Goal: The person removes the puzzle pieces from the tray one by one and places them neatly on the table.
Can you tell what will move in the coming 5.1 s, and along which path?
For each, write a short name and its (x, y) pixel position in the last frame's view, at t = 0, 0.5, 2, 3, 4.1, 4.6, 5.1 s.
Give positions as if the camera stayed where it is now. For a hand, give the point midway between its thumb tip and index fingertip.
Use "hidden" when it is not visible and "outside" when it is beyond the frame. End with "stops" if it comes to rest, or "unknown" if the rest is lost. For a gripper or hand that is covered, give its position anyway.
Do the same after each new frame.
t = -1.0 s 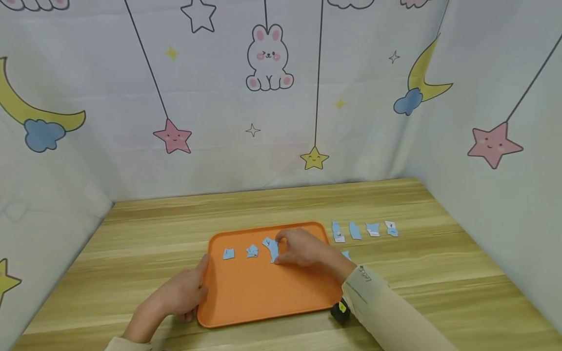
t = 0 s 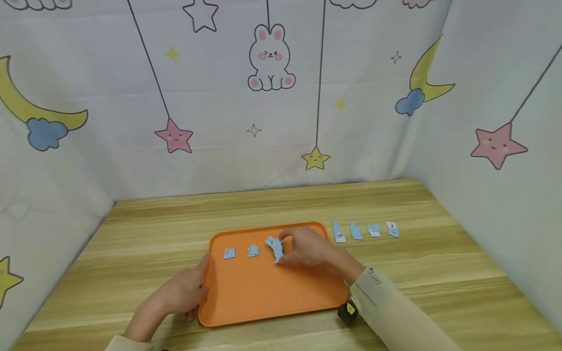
long curved light blue puzzle piece: (276, 249) (284, 246) (312, 242) (342, 245) (362, 254) stops
right hand: (273, 250) (281, 249) (310, 244) (340, 246) (359, 257) (361, 258) (355, 247)

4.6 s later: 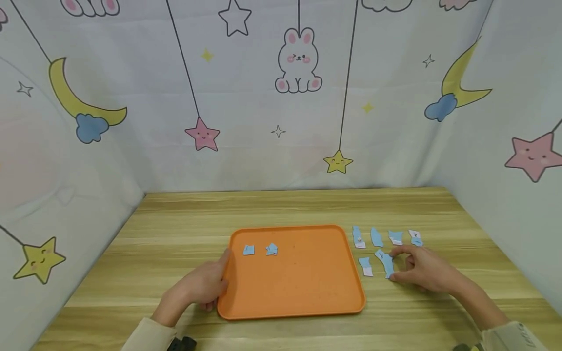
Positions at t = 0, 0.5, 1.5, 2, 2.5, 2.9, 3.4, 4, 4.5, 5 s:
small jagged light blue puzzle piece: (271, 250) (271, 250) (271, 250) (271, 250) (271, 250) (271, 250) (272, 250) (274, 250) (282, 249) (288, 248)
right hand: (381, 265) (376, 253) (336, 243) (304, 242) (283, 244) (271, 247) (267, 249) (269, 249) (278, 248) (284, 247)

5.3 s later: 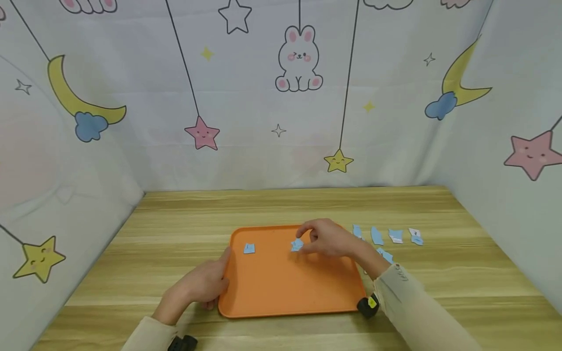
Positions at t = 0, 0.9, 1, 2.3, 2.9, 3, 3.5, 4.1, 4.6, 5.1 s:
small jagged light blue puzzle piece: (297, 245) (335, 251) (338, 251) (399, 259) (404, 262) stops
right hand: (293, 244) (330, 251) (333, 251) (392, 257) (398, 259) (398, 259) (387, 249) (343, 240) (307, 241) (284, 246)

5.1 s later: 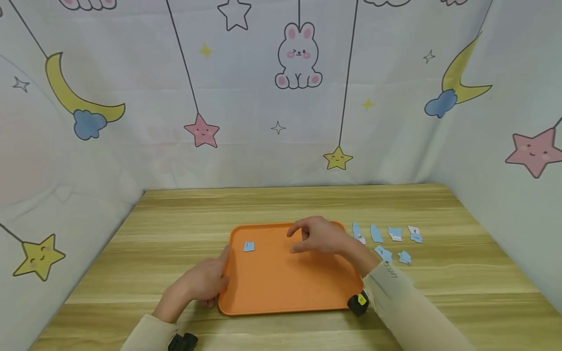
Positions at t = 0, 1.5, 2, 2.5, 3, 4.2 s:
small square light blue puzzle piece: (249, 247) (249, 247) (252, 246) (261, 242) (277, 242) (330, 250)
right hand: (285, 243) (248, 247) (250, 244) (260, 241) (277, 241) (328, 247)

